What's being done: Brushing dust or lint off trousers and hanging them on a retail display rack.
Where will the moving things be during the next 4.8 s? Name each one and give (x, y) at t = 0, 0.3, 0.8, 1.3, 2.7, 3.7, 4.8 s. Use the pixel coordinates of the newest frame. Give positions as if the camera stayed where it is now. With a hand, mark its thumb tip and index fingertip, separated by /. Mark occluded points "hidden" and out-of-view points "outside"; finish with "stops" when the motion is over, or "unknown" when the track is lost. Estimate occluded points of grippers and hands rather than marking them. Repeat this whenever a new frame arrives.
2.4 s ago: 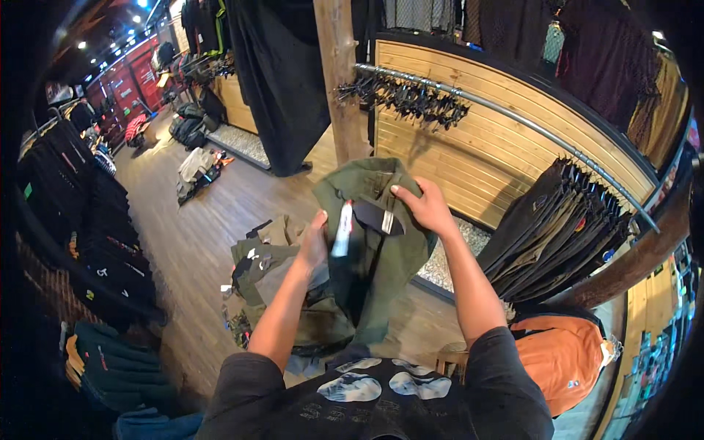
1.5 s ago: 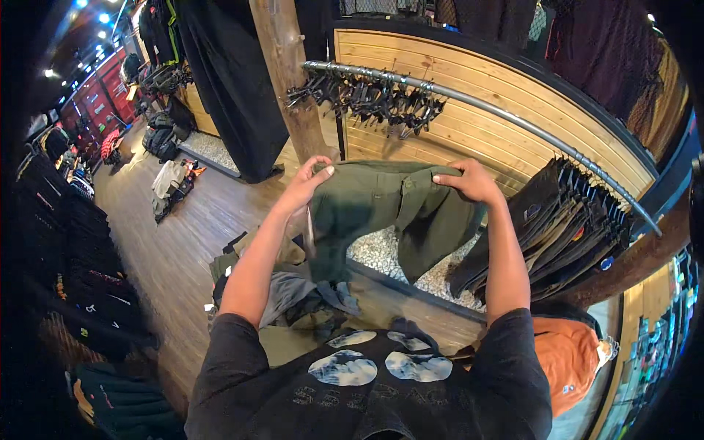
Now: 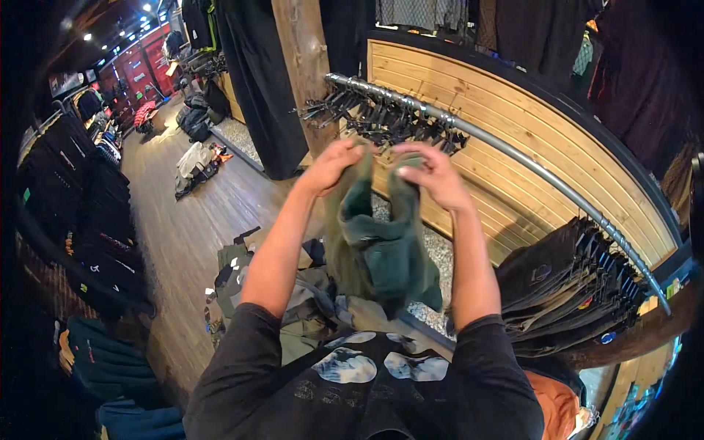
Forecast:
olive green trousers: (380, 236) (352, 210) (327, 223) (336, 213) (337, 207) (319, 244) (298, 348)
left hand: (354, 148)/(364, 150) (279, 148)/(283, 154) (325, 174)/(321, 176) (317, 174)/(324, 165) (307, 163)/(313, 156) (295, 208)/(299, 194) (271, 339)/(276, 312)
right hand: (407, 172)/(402, 154) (414, 156)/(418, 147) (335, 170)/(339, 163) (355, 171)/(353, 155) (372, 168)/(372, 162) (350, 223)/(358, 204) (361, 334)/(367, 326)

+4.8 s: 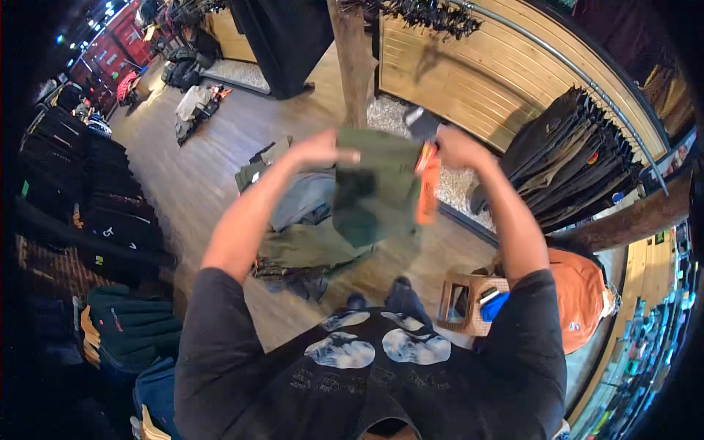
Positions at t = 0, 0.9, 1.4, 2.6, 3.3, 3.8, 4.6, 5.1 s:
olive green trousers: (376, 185) (398, 123) (433, 88) (432, 69) (465, 87) (471, 96) (465, 88) (458, 94)
black clip hanger: hidden hidden hidden (471, 37) (507, 41) (520, 66) (484, 57) (488, 52)
left hand: (357, 167)/(354, 148) (402, 74)/(401, 68) (422, 43)/(418, 39) (435, 45)/(433, 47) (455, 64)/(454, 55) (464, 65)/(465, 61) (459, 53)/(456, 58) (454, 55)/(450, 61)
right hand: (433, 162)/(435, 156) (451, 85)/(460, 57) (467, 52)/(470, 45) (468, 35)/(475, 37) (506, 42)/(505, 40) (520, 68)/(519, 66) (489, 57)/(484, 54) (486, 47)/(494, 45)

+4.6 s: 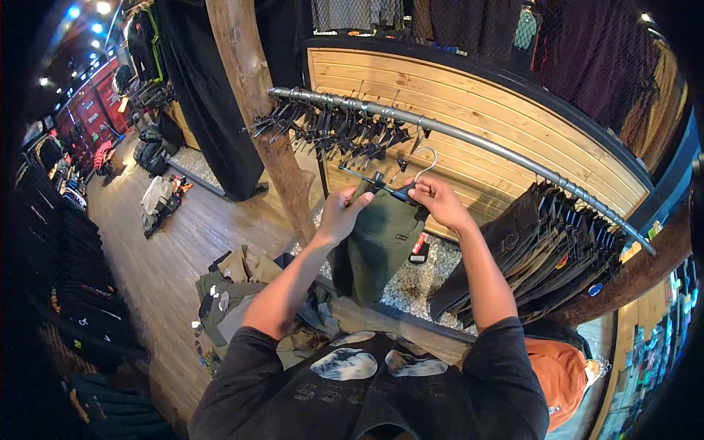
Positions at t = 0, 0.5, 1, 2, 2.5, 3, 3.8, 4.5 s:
black clip hanger: (405, 192) (404, 195) (401, 191) (401, 191) (391, 198) (377, 181) (371, 187) (370, 194)
left hand: (370, 195)/(370, 200) (366, 197)/(364, 202) (366, 203)/(365, 197) (375, 206)/(371, 198) (352, 191)/(357, 188) (334, 184)/(344, 182) (331, 198)/(334, 192) (330, 215)/(327, 220)
right hand: (411, 192)/(406, 187) (401, 188)/(413, 181) (387, 193)/(385, 182) (388, 195)/(387, 183) (434, 205)/(417, 215) (423, 207)/(425, 197) (413, 204)/(420, 195) (405, 207)/(406, 195)

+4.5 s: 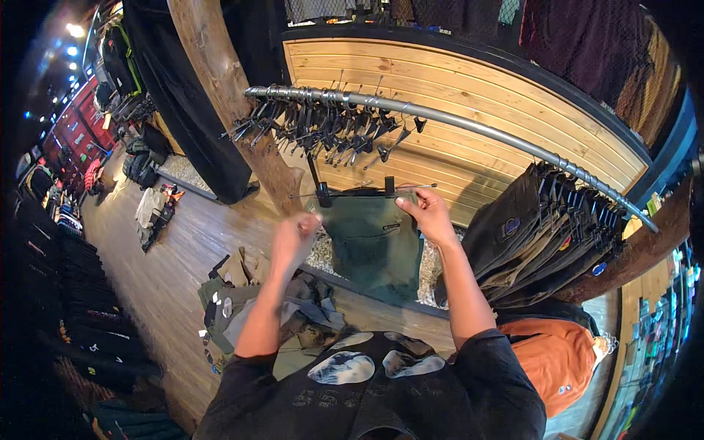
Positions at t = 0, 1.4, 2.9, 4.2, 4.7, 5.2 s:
olive green trousers: (374, 242) (368, 247) (371, 254) (345, 237) (345, 232) (353, 235)
black clip hanger: (359, 191) (357, 193) (358, 197) (352, 175) (354, 171) (358, 178)
left hand: (318, 217)/(316, 223) (375, 193)/(382, 180) (378, 192)/(386, 185) (335, 196)/(340, 169) (331, 190)/(328, 169) (324, 196)/(330, 183)
right hand: (397, 202)/(396, 189) (391, 207)/(396, 197) (384, 215)/(400, 189) (396, 183)/(395, 164) (393, 176)/(395, 158) (398, 181)/(398, 166)

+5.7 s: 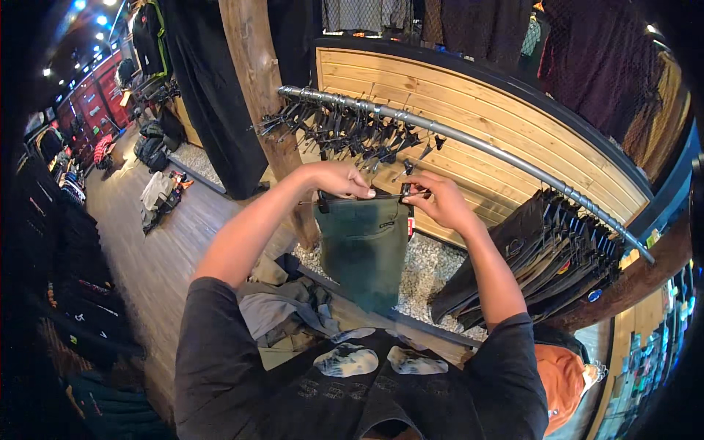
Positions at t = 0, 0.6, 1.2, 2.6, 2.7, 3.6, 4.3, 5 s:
olive green trousers: (363, 247) (375, 247) (405, 260) (465, 234) (462, 236) (462, 269) (459, 278) (442, 310)
black clip hanger: (368, 192) (391, 195) (450, 213) (505, 187) stops
wooden clothes brush: hidden hidden hidden hidden hidden hidden (468, 400) (450, 407)
left hand: (373, 196)/(353, 201) (384, 200)/(379, 194) (397, 202)/(397, 184) (445, 227)/(449, 224) (442, 228)/(445, 224) (406, 282)/(411, 281) (404, 347)/(406, 335) (428, 368)/(427, 359)
right hand: (407, 202)/(409, 183) (420, 205)/(422, 192) (456, 225)/(462, 230) (478, 247)/(507, 243) (480, 244)/(491, 242) (466, 312)/(466, 306) (449, 349)/(448, 344) (436, 408)/(451, 409)

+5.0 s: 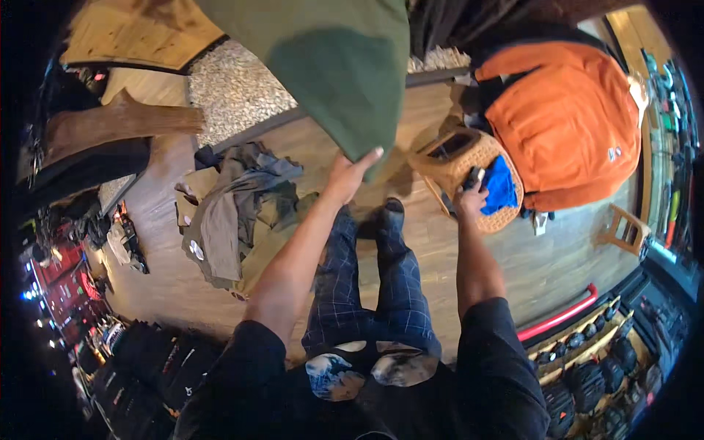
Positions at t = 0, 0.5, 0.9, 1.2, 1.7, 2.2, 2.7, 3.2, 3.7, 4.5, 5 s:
olive green trousers: (330, 55) (358, 71) (278, 67) (265, 56) (281, 24) (270, 28) (254, 10) (248, 31) outside outside outside
wooden clothes brush: (474, 179) (474, 180) (424, 156) (337, 139) (419, 92) outside (125, 103) (288, 31) (314, 12) (157, 45) (96, 94)
left hand: (380, 154)/(373, 139) (384, 151)/(376, 133) (328, 223)/(326, 200) (311, 256)/(315, 229) (305, 221)/(306, 201) (290, 237)/(289, 214) (276, 227)/(281, 205) (284, 234)/(290, 217) (183, 93)/(249, 76) (202, 100)/(216, 82) (186, 110)/(203, 92)
right hand: (457, 188)/(478, 180) (468, 186)/(480, 182) (402, 150)/(403, 149) (323, 130)/(339, 106) (414, 73)/(411, 77) outside (228, 58)/(213, 44) (332, 30)/(326, 25) (356, 23)/(345, 12) (234, 56)/(249, 28) (185, 44)/(187, 32)

